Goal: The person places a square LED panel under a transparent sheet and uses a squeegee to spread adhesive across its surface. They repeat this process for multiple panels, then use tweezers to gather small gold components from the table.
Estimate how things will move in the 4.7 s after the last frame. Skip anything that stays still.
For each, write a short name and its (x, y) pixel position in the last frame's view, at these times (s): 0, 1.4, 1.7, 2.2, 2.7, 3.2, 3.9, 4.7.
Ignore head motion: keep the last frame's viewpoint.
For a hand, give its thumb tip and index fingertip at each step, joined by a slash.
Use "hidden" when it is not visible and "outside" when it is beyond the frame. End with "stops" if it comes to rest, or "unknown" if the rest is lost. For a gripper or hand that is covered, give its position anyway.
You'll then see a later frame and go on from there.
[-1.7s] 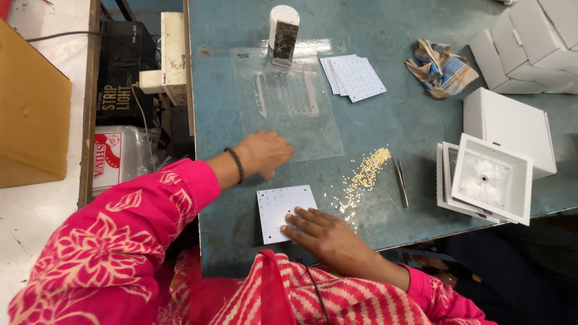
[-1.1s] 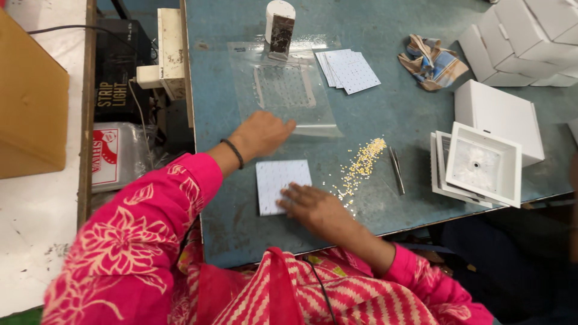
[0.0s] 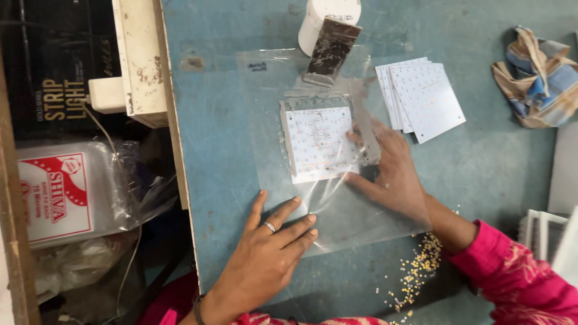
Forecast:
white square LED panel: (322, 144) (309, 127) (319, 141) (322, 144) stops
transparent stencil sheet: (330, 149) (310, 125) (322, 155) (333, 158) stops
left hand: (302, 250)/(314, 236) (287, 235)/(296, 223) (298, 247)/(308, 237) (303, 257)/(313, 248) (302, 263)/(312, 252) stops
right hand: (347, 178)/(351, 134) (366, 181)/(373, 130) (350, 176)/(359, 138) (347, 176)/(353, 132) (346, 176)/(347, 136) stops

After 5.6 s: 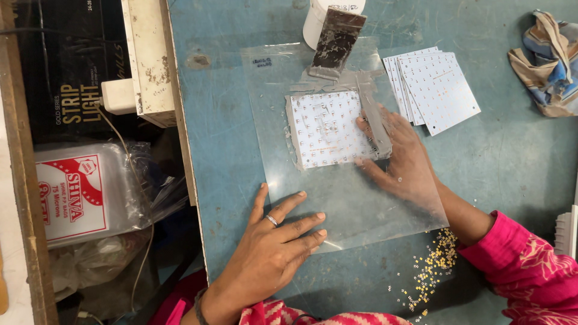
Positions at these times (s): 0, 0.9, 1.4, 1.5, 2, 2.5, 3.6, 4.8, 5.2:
right hand: (359, 161)/(358, 119) (357, 163)/(358, 121) (359, 163)/(358, 121) (358, 163)/(358, 121) (358, 162)/(359, 121) (361, 162)/(360, 122) (372, 166)/(367, 120) stops

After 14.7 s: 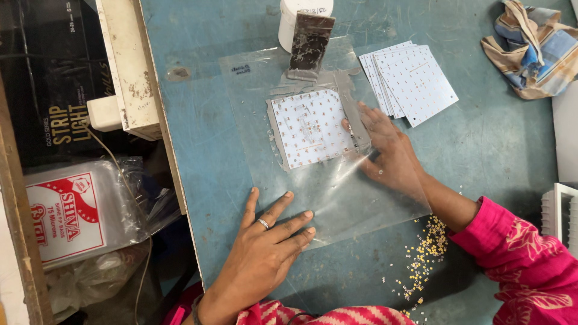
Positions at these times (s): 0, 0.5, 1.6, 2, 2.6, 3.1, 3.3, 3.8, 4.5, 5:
white square LED panel: (313, 128) (311, 128) (310, 117) stops
transparent stencil sheet: (320, 141) (318, 140) (319, 140) (325, 140) (314, 124) (305, 131) (303, 133) (298, 125) (308, 133) (307, 131)
dark metal squeegee blade: (311, 48) (311, 48) (311, 48) (311, 48) (311, 48) (268, 34) (257, 61) (269, 127) (308, 17) (315, 41)
left hand: (305, 247)/(313, 237) (304, 245)/(312, 233) (302, 245)/(312, 235) (306, 240)/(316, 232) (303, 232)/(311, 222) (297, 236)/(304, 223) (297, 235)/(302, 221) (295, 238)/(302, 224) (301, 236)/(306, 224) (299, 236)/(305, 223)
right hand: (357, 158)/(345, 119) (359, 159)/(345, 119) (383, 137)/(366, 122) (374, 141)/(363, 113) (406, 96)/(396, 93) (310, 58)/outside (310, 69)/(307, 39) (331, 135)/(306, 120) (363, 42)/(348, 34) (375, 45)/(356, 49)

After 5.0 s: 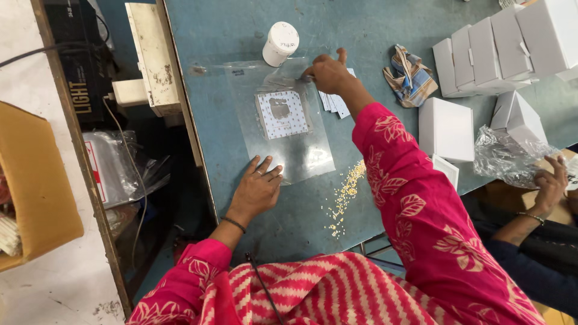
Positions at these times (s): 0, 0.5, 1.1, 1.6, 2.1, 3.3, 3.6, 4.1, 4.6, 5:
dark metal squeegee blade: (294, 76) (298, 106) (292, 75) (293, 73) (298, 80) (307, 116) (307, 132) (274, 143) (298, 76) (310, 119)
right hand: (317, 78)/(306, 78) (311, 107)/(301, 99) (316, 77)/(304, 73) (315, 85)/(304, 83) (319, 81)/(309, 80) (323, 115)/(311, 115) (327, 133)/(315, 131) (285, 149)/(276, 133) (323, 80)/(308, 74) (328, 117)/(313, 119)

